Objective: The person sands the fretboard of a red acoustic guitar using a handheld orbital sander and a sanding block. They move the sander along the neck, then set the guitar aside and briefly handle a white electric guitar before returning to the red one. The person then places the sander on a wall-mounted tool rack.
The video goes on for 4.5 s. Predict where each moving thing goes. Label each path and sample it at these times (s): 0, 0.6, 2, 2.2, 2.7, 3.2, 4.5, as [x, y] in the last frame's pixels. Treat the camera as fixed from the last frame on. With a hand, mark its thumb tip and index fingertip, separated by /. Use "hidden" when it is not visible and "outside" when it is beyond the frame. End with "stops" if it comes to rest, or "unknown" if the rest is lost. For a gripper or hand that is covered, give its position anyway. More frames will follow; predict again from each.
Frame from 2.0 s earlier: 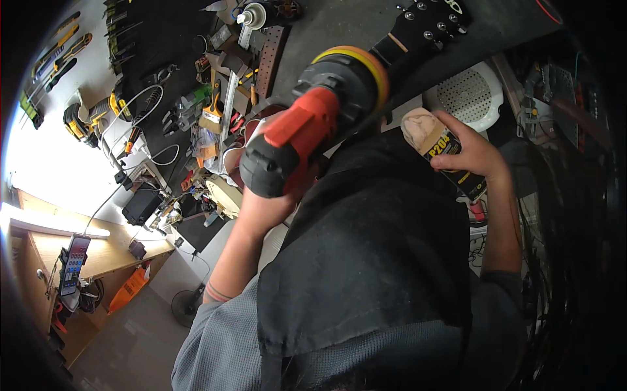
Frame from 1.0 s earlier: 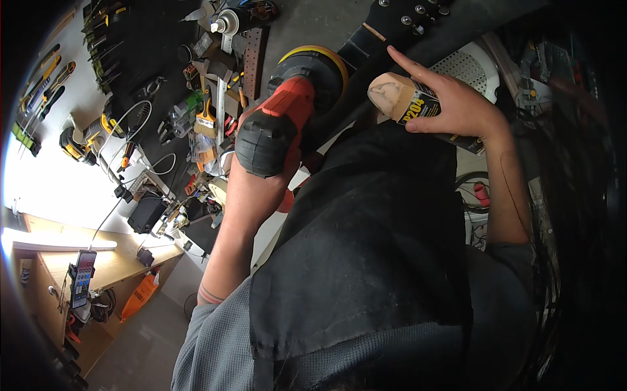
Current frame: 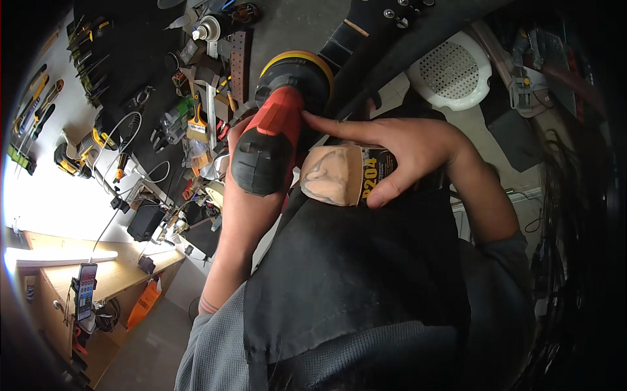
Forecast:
red and black orbital sander with yellow pad: [279, 113] [280, 112] [279, 113] [281, 113] [289, 115] [300, 121] [339, 128]
P204 polishing block in black box: [361, 176] [362, 173] [361, 176] [363, 177] [370, 183] [378, 188] [442, 158]
left hand: [290, 161]/[275, 120] [292, 160]/[284, 118] [288, 162]/[279, 123] [292, 160]/[285, 118] [300, 166]/[291, 125] [310, 173]/[304, 132] [331, 183]/[333, 143]

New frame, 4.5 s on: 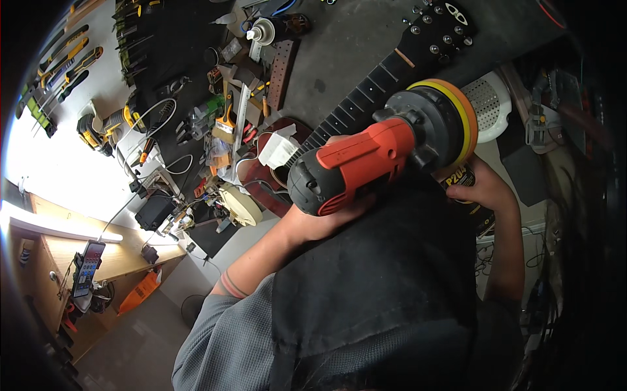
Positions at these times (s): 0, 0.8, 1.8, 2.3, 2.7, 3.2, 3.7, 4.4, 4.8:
red and black orbital sander with yellow pad: [379, 148] [330, 110] [337, 112] [350, 121] [349, 120] [330, 105] [327, 106] [332, 105] [332, 104]
P204 polishing block in black box: [462, 186] [391, 191] [398, 192] [405, 202] [407, 201] [391, 187] stops
left hand: [365, 197]/[371, 160] [332, 165]/[324, 127] [336, 168]/[334, 132] [351, 174]/[343, 131] [351, 173]/[342, 133] [332, 157]/[333, 119] [328, 160]/[319, 121] [332, 158]/[334, 120] [334, 156]/[336, 118]
right hand: [446, 194]/[447, 150] [388, 217]/[364, 118] [395, 217]/[374, 120] [403, 226]/[382, 133] [403, 224]/[382, 131] [389, 212]/[366, 113] [387, 214]/[364, 116] [391, 211]/[365, 112] [394, 212]/[367, 111]

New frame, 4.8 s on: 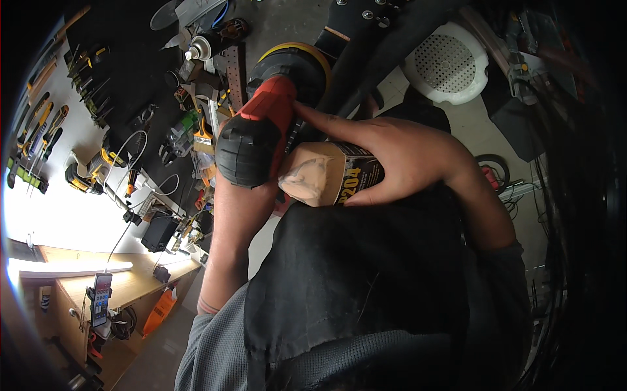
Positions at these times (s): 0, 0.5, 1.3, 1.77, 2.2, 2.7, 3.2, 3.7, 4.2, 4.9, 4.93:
red and black orbital sander with yellow pad: [269, 103] [284, 107] [203, 205] [225, 244] [237, 259] [244, 283] [251, 282] [243, 245] [246, 239] [256, 243] [256, 243]
P204 polishing block in black box: [341, 175] [357, 181] [418, 130] [372, 183] [278, 344] [294, 273] [265, 224] [220, 278] [172, 294] hidden hidden
left hand: [284, 153]/[277, 115] [299, 157]/[288, 119] [238, 226]/[219, 211] [248, 249]/[239, 244] [257, 262]/[248, 257] [257, 278]/[251, 274] [257, 276]/[255, 274] [252, 247]/[250, 243] [256, 244]/[254, 240] [265, 248]/[262, 243] [265, 248]/[262, 243]
right hand: [355, 200]/[302, 101] [358, 204]/[317, 106] [387, 132]/[396, 82] [344, 185]/[342, 127] [263, 375]/[227, 367] [256, 318]/[238, 269] [222, 220]/[239, 217] [215, 281]/[207, 271] [173, 312]/[165, 314] [166, 301]/[165, 305] [167, 301]/[166, 306]

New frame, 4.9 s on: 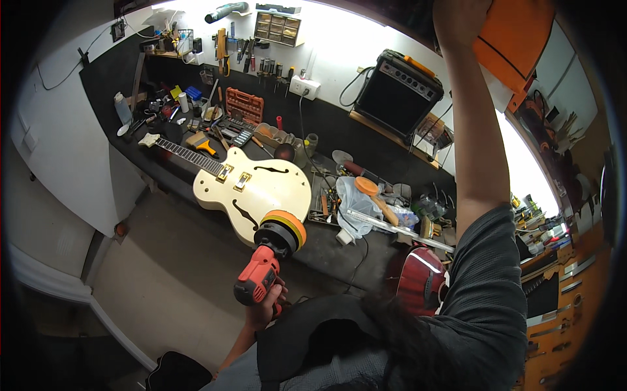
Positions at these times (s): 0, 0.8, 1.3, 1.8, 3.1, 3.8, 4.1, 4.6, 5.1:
red and black orbital sander with yellow pad: [265, 257] [277, 265] [282, 257] [366, 254] [364, 341] outside [363, 389] [389, 358] [396, 310]
red acoustic guitar: [421, 282] [421, 282] [421, 282] [421, 282] [485, 342] [467, 325] [448, 319] [441, 315] [442, 316]
left hand: [277, 286]/[279, 276] [287, 292]/[290, 289] [289, 286]/[291, 278] [366, 280]/[367, 269] [370, 356]/[369, 348] [345, 390]/[338, 385] [373, 387]/[364, 383] [400, 368]/[391, 363] [406, 328]/[397, 322]
right hand: outside [472, 0]/outside [428, 166]/[437, 147] [455, 312]/[455, 317] [524, 332]/[529, 328] [472, 324]/[471, 306] [454, 317]/[449, 302] [440, 311]/[435, 300] [437, 309]/[433, 299]

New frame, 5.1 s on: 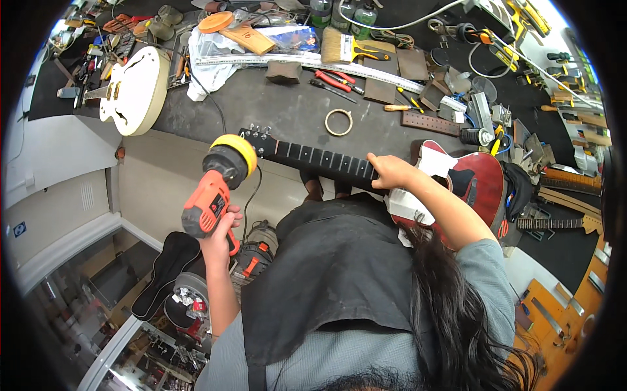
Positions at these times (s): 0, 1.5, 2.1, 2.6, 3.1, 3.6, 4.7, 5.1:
red and black orbital sander with yellow pad: [217, 185] [257, 154] [281, 159] [283, 155] [268, 157] [238, 164] [327, 173] [366, 177]
red acoustic guitar: [411, 192] [409, 184] [407, 183] [409, 181] [404, 176] [413, 163] [373, 164] [367, 169]
left hand: [229, 215]/[226, 202] [264, 185]/[263, 178] [282, 192]/[279, 180] [285, 186]/[283, 179] [275, 187]/[273, 180] [247, 193]/[243, 186] [323, 205]/[323, 199] [360, 213]/[354, 204]
right hand: [374, 182]/[372, 163] [371, 183]/[366, 156] [369, 182]/[367, 157] [369, 181]/[367, 157] [368, 179]/[367, 157] [380, 177]/[388, 152] [438, 165]/[444, 144] [437, 166]/[444, 147]

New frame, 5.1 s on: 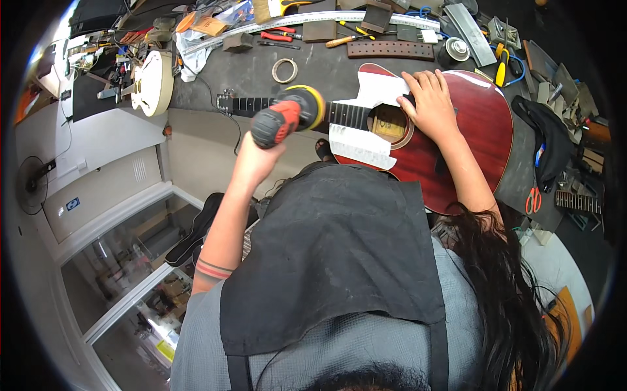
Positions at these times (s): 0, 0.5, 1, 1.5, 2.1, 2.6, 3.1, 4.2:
red and black orbital sander with yellow pad: [286, 114] [322, 121] [313, 116] [280, 116] [226, 172] [244, 188] [255, 191] [249, 202]
red acoustic guitar: [349, 116] [364, 118] [357, 117] [349, 116] [351, 113] [347, 128] [347, 121] [345, 120]
left hand: [279, 150]/[278, 142] [311, 150]/[310, 128] [307, 149]/[305, 130] [280, 147]/[276, 133] [233, 195]/[220, 175] [242, 209]/[242, 194] [248, 211]/[251, 198] [242, 220]/[242, 198]
right hand: [401, 97]/[406, 73] [400, 97]/[405, 74] [400, 97]/[405, 73] [402, 97]/[407, 72] [375, 124]/[382, 113] [373, 105]/[382, 117] [366, 132]/[374, 118] [352, 165]/[345, 149]

